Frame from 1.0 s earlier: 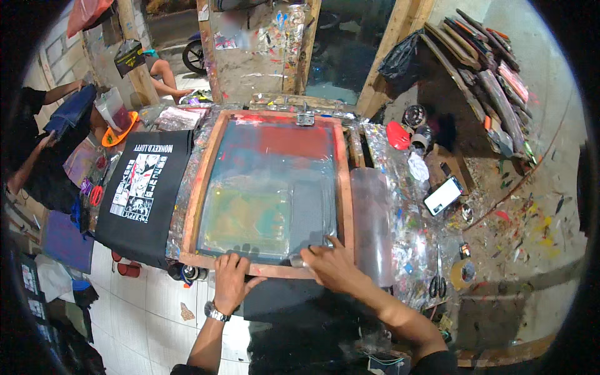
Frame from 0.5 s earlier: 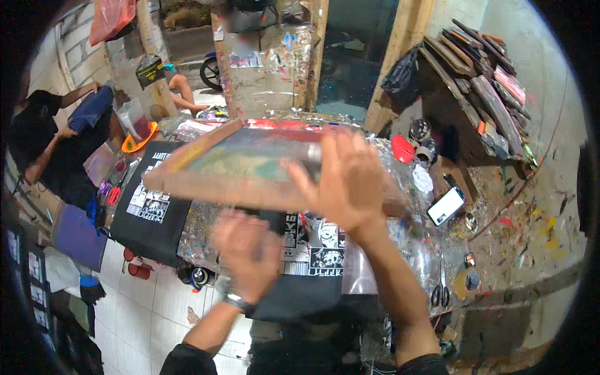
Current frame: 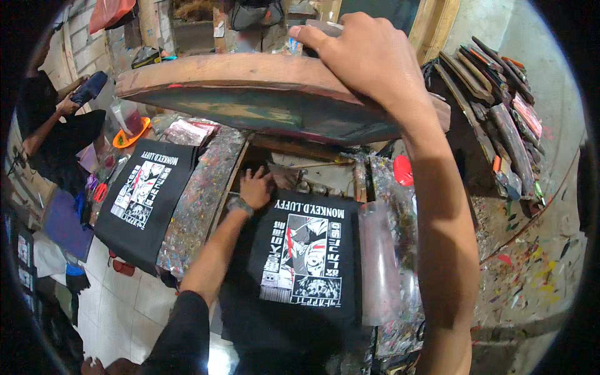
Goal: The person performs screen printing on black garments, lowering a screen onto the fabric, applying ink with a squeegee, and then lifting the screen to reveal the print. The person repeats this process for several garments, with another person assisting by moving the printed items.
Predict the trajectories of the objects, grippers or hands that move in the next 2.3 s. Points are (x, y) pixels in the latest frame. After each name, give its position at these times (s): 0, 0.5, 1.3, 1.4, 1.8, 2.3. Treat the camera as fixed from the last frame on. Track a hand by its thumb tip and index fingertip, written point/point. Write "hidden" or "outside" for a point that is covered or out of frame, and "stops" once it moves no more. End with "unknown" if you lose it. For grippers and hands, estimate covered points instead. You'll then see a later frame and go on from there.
wooden screen printing frame: (277, 98) (294, 109) (272, 98) (277, 92) (284, 83) (278, 88)
black printed fabric piece: (295, 267) (308, 258) (150, 231) stops
small squeegee: (324, 29) (336, 47) (350, 31) (352, 28) (358, 26) (364, 23)
translucent plastic sheet: (379, 262) (379, 262) (329, 284) (322, 283) (304, 273) (304, 273)
left hand: (283, 193)/(283, 183) (278, 179)/(275, 171) (299, 287)/(300, 270) (278, 276)/(278, 256) (179, 222)/(171, 212) (163, 276)/(143, 251)
right hand: (312, 44)/(351, 51) (310, 50)/(351, 62) (322, 28)/(363, 41) (325, 24)/(365, 37) (343, 14)/(366, 25) (345, 24)/(362, 26)

